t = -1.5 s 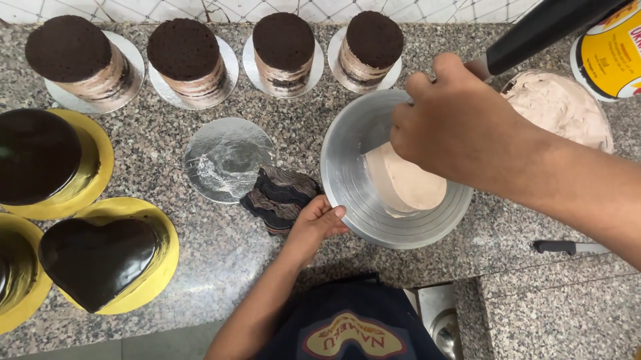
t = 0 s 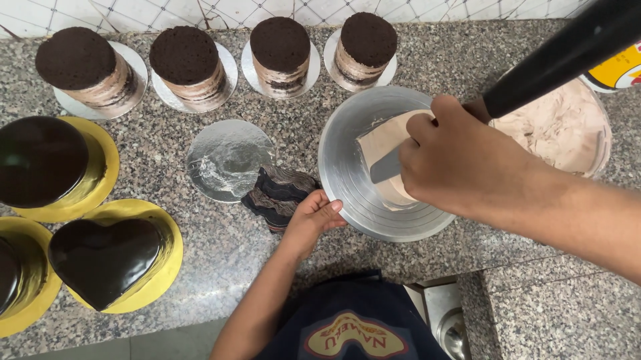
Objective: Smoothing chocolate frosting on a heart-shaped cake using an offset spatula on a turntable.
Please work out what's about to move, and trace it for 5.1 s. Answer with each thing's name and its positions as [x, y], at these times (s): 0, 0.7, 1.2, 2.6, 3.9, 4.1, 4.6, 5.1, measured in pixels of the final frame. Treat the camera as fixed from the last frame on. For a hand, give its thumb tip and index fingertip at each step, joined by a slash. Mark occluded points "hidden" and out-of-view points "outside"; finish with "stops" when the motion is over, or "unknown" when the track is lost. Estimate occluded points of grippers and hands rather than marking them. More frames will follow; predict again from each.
offset spatula with black handle: [479, 108] [483, 145] [472, 148] [491, 128] [481, 146] [494, 147] [548, 178] [618, 202]
dark patterned cloth: [279, 197] [279, 197] [279, 197] [279, 197] [279, 197] [279, 197] [279, 197] [305, 191]
left hand: [337, 201]/[341, 198] [333, 191]/[338, 187] [342, 204]/[340, 188] [342, 211]/[343, 198] [342, 207]/[340, 191] [337, 201]/[335, 185] [334, 202]/[334, 189] [312, 203]/[293, 180]
right hand: [452, 168]/[447, 162] [484, 182]/[467, 181] [474, 184]/[462, 179] [478, 179]/[468, 172] [475, 182]/[460, 179] [487, 178]/[473, 182] [517, 220]/[511, 215] [627, 212]/[625, 198]

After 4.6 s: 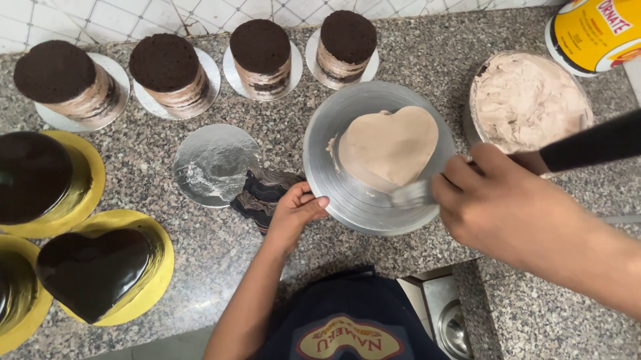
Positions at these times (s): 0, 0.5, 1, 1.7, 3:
offset spatula with black handle: [529, 161] [608, 182] [532, 205] [482, 284] [457, 252]
dark patterned cloth: [262, 197] [294, 188] [295, 204] [287, 201] [287, 175]
left hand: [323, 199]/[323, 185] [303, 200]/[283, 179] [331, 216]/[329, 191] [283, 203]/[285, 188] [332, 208]/[328, 202]
right hand: [501, 204]/[495, 200] [617, 192]/[614, 178] [534, 208]/[537, 189] [466, 278]/[488, 245] [443, 264]/[464, 222]

